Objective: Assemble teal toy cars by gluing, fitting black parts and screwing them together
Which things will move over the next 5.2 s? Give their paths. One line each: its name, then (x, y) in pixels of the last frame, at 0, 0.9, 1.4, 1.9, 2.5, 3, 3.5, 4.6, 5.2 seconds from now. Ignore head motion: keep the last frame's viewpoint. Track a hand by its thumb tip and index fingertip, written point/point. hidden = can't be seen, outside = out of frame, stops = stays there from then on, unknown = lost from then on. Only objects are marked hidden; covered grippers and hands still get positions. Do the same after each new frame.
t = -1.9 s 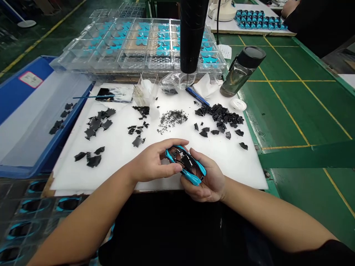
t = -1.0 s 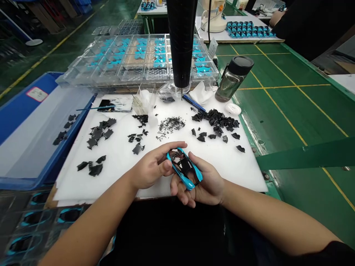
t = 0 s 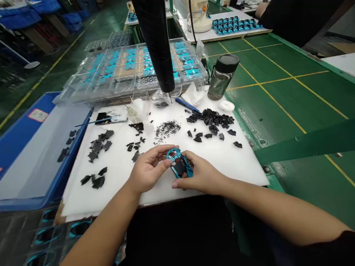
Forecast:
teal toy car body shell: (180, 163) (180, 165) (179, 163) (181, 160) (181, 158) (180, 159) (178, 157) (170, 157) (175, 158)
left hand: (171, 162)/(174, 147) (170, 164)/(172, 147) (168, 162)/(168, 145) (145, 154)/(151, 137) (110, 173)/(124, 170) (119, 169)/(126, 169) (118, 167)/(123, 165) (115, 177)/(124, 176) (111, 178)/(122, 178)
right hand: (171, 186)/(177, 165) (179, 164)/(178, 168) (181, 162)/(176, 161) (187, 145)/(174, 156) (186, 145)/(174, 157) (187, 144)/(175, 159) (185, 145)/(175, 161) (175, 147)/(167, 151) (179, 148)/(170, 153)

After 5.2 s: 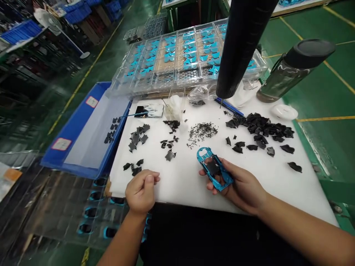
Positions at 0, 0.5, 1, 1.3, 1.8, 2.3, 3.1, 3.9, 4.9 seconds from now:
teal toy car body shell: (214, 169) (216, 169) (212, 171) (212, 172) (213, 172) (212, 173) (207, 178) (205, 182) (204, 186)
left hand: (151, 174)/(159, 174) (140, 178)/(153, 178) (143, 177)/(152, 177) (144, 177)/(152, 177) (143, 177)/(151, 177) (144, 178)/(152, 178) (154, 184)/(162, 179) (196, 195)/(197, 160) (195, 204)/(200, 167)
right hand: (220, 159)/(208, 162) (219, 158)/(206, 163) (219, 162)/(206, 164) (218, 162)/(206, 165) (218, 163)/(207, 165) (219, 163)/(207, 165) (214, 166)/(202, 169) (209, 179)/(207, 180) (209, 191)/(207, 187)

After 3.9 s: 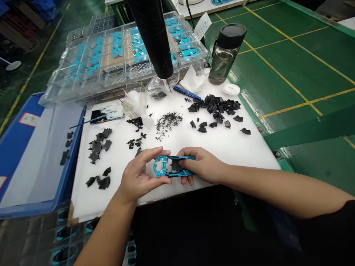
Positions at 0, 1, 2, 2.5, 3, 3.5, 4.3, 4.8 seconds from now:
left hand: (169, 181)/(160, 147) (168, 190)/(162, 152) (166, 191)/(160, 152) (169, 192)/(164, 154) (169, 190)/(163, 153) (169, 190)/(163, 153) (168, 187)/(164, 152) (165, 187)/(152, 144)
right hand: (178, 163)/(176, 164) (181, 174)/(178, 170) (176, 169)/(178, 171) (175, 167)/(180, 172) (174, 169)/(178, 172) (174, 167)/(178, 172) (174, 168)/(177, 170) (174, 161)/(174, 164)

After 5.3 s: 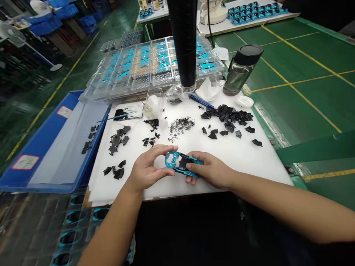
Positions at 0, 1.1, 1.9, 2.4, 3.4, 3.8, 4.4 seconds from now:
left hand: (173, 175)/(172, 147) (152, 185)/(154, 181) stops
right hand: (183, 164)/(183, 166) (188, 149)/(182, 160) stops

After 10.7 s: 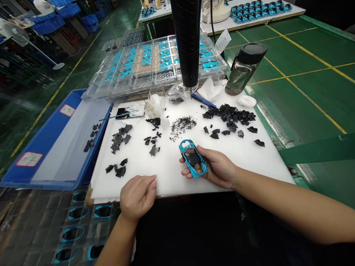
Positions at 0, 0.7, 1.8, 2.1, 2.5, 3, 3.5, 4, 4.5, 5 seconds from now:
small black plastic part: (124, 162) (124, 162) (128, 158) (135, 160) (135, 162) (137, 160) (138, 161) (160, 151) (178, 135) (176, 136)
left hand: (152, 182)/(156, 178) (153, 180)/(156, 177) (131, 160)/(127, 160) (135, 154)/(131, 156) (132, 163)/(142, 157) (135, 163)/(139, 156) (138, 164)/(138, 162) (160, 151)/(162, 148) (178, 138)/(177, 132) (177, 140)/(176, 134)
right hand: (193, 146)/(185, 152) (194, 146)/(185, 152) (194, 146)/(185, 153) (194, 146)/(185, 155) (193, 146)/(185, 153) (193, 146)/(185, 153) (193, 147)/(185, 155) (195, 145)/(185, 147) (198, 143)/(188, 140) (197, 144)/(188, 140)

